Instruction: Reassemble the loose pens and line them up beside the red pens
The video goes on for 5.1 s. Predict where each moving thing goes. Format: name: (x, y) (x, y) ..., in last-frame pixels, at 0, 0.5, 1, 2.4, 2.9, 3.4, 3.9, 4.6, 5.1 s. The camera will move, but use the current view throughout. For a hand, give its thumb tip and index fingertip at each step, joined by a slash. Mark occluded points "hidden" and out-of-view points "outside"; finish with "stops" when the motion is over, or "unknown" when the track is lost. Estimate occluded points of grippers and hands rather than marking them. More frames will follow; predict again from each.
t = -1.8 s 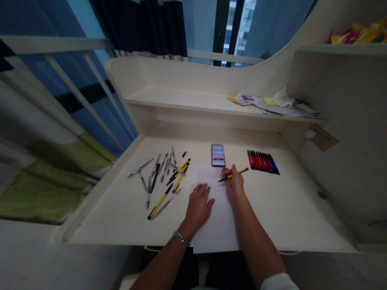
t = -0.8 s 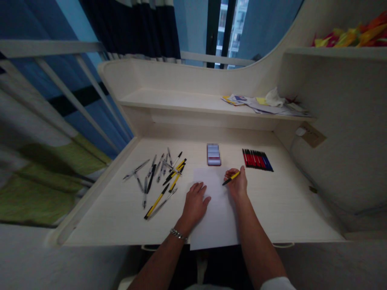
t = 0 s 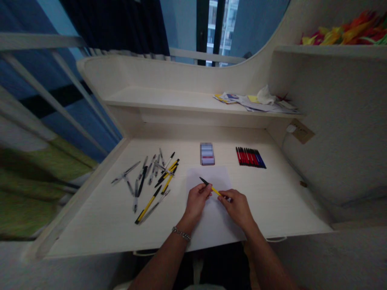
yellow and black pen: (215, 191) (244, 177) stops
yellow pen barrel: (143, 212) (143, 212) (143, 212) hidden (171, 207) (205, 211) (205, 205) (210, 207) (205, 210)
black pen grip tip: (157, 192) (157, 192) (157, 192) (157, 193) (178, 178) (204, 186) (204, 186) (203, 185) (206, 184)
left hand: (212, 186)/(213, 189) (212, 199)/(212, 194) (211, 201)/(211, 196) (153, 199)/(152, 201) (176, 188)/(175, 190) (206, 194)/(206, 195) (198, 201)/(198, 205) (197, 203)/(198, 206) (209, 195)/(212, 200)
right hand: (220, 199)/(218, 195) (247, 183)/(246, 183) (246, 183)/(246, 184) (215, 195)/(215, 190) (216, 194)/(215, 190) (215, 194)/(214, 189) (218, 193)/(215, 189) (203, 187)/(208, 189) (208, 186)/(204, 188)

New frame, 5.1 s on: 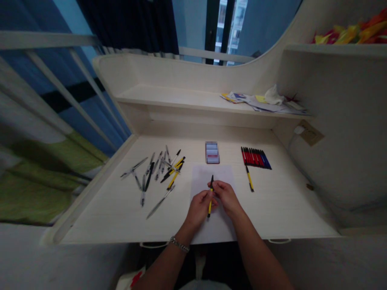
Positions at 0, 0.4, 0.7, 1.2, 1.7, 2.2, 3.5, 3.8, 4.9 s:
yellow pen barrel: (210, 206) (210, 196) (212, 197) (210, 195) (213, 197) (213, 197) (211, 196) (212, 195) (202, 200)
black pen grip tip: (212, 181) (213, 188) (213, 191) (213, 187) (213, 185) (215, 190) (213, 187) (213, 184) (206, 181)
left hand: (214, 192)/(217, 197) (216, 194)/(215, 199) (215, 195)/(213, 203) (216, 195)/(215, 199) (216, 194)/(216, 200) (217, 195)/(218, 199) (217, 195)/(216, 193) (217, 196)/(217, 193) (205, 202)/(206, 199)
right hand: (213, 183)/(209, 185) (213, 179)/(210, 182) (213, 181)/(211, 184) (214, 179)/(210, 181) (216, 179)/(212, 181) (215, 180)/(212, 183) (214, 181)/(212, 183) (213, 182)/(213, 183) (205, 179)/(207, 178)

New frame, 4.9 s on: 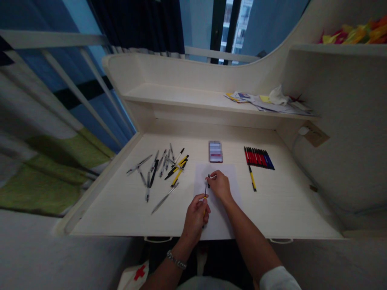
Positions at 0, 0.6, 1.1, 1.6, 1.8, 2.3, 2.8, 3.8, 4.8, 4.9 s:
yellow pen barrel: (205, 198) (206, 200) (208, 200) (213, 201) (211, 207) (213, 207) (217, 210) (218, 198) (227, 188) (227, 188)
thin ink refill: (206, 188) (207, 190) (208, 191) (217, 186) (220, 183) (221, 186) stops
left hand: (208, 200)/(209, 197) (210, 198)/(211, 196) (211, 201)/(211, 199) (216, 202)/(216, 199) (215, 203)/(215, 199) (215, 197)/(212, 197) (220, 198)/(215, 199) (221, 194)/(219, 191) (207, 202)/(208, 201) (207, 203)/(208, 202)
right hand: (208, 178)/(210, 177) (210, 181)/(207, 185) (212, 183)/(213, 187) (218, 184)/(216, 186) (219, 180)/(219, 182) (216, 186)/(212, 192) (218, 192)/(216, 192) (221, 201)/(220, 201) (241, 189)/(238, 190) (240, 189)/(237, 191)

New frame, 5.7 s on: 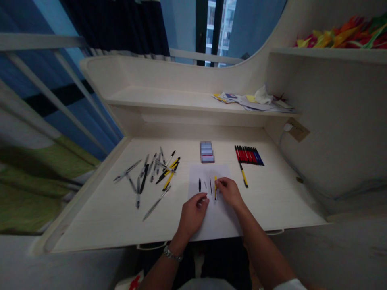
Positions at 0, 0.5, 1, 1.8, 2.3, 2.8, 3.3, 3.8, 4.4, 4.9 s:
yellow pen barrel: (216, 186) (202, 192) (205, 193) (205, 194) (204, 194) (206, 195) (206, 196) (205, 196) (202, 197) (206, 197)
thin ink refill: (211, 187) (211, 187) (211, 187) (211, 187) (207, 181) (211, 176) (206, 183) (207, 183) (202, 185) (206, 186)
small pen spring: (206, 184) (206, 184) (206, 184) (206, 184) (206, 184) (206, 184) (206, 184) (206, 184) (206, 184) (211, 173)
right hand: (216, 182)/(215, 184) (217, 184)/(214, 181) (215, 184)/(212, 184) (214, 184)/(210, 183) (213, 186)/(213, 185) (214, 176)/(213, 174) (207, 187)/(207, 189) (207, 189)/(206, 190) (206, 184)/(207, 185) (214, 173)/(212, 171)

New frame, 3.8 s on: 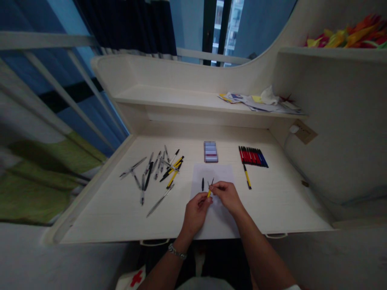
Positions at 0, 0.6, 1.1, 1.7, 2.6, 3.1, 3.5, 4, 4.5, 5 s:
yellow pen barrel: (209, 196) (205, 196) (209, 196) (209, 197) (206, 196) (204, 196) (208, 196) (208, 197) (208, 196) (209, 204)
black pen grip tip: (203, 184) (203, 184) (203, 184) (203, 184) (203, 184) (209, 178) (216, 170) (215, 172) (211, 181) (213, 183)
small pen spring: (208, 183) (209, 183) (215, 173) (214, 176) hidden hidden hidden hidden hidden hidden
right hand: (210, 188)/(209, 189) (209, 184)/(210, 184) (218, 173)/(216, 171) (216, 174)/(215, 173) (209, 184)/(208, 183) (208, 176)/(209, 176) (217, 169)/(216, 167) (216, 170)/(215, 167) (211, 180)/(210, 178) (214, 183)/(212, 181)

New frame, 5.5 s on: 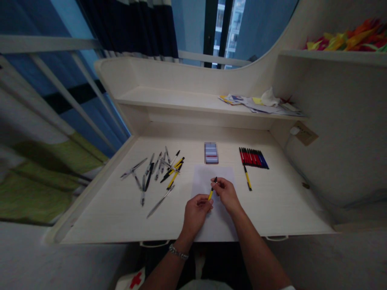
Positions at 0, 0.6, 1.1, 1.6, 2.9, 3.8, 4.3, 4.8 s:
yellow pen barrel: (210, 197) (211, 203) (212, 204) (210, 205) (209, 192) (235, 180) (237, 179) (237, 174)
black pen grip tip: (214, 184) (214, 185) (215, 185) (213, 184) (196, 179) (222, 192) (224, 191) (225, 176)
left hand: (214, 201)/(212, 199) (217, 202)/(214, 200) (216, 202)/(214, 200) (216, 202)/(214, 200) (211, 190)/(209, 189) (211, 203)/(211, 200) (211, 204)/(212, 201) (207, 193)/(209, 186)
right hand: (212, 183)/(213, 186) (217, 178)/(213, 180) (215, 180)/(214, 182) (215, 181)/(212, 183) (218, 186)/(217, 188) (243, 171)/(238, 175) (243, 170)/(238, 174) (243, 164)/(232, 169)

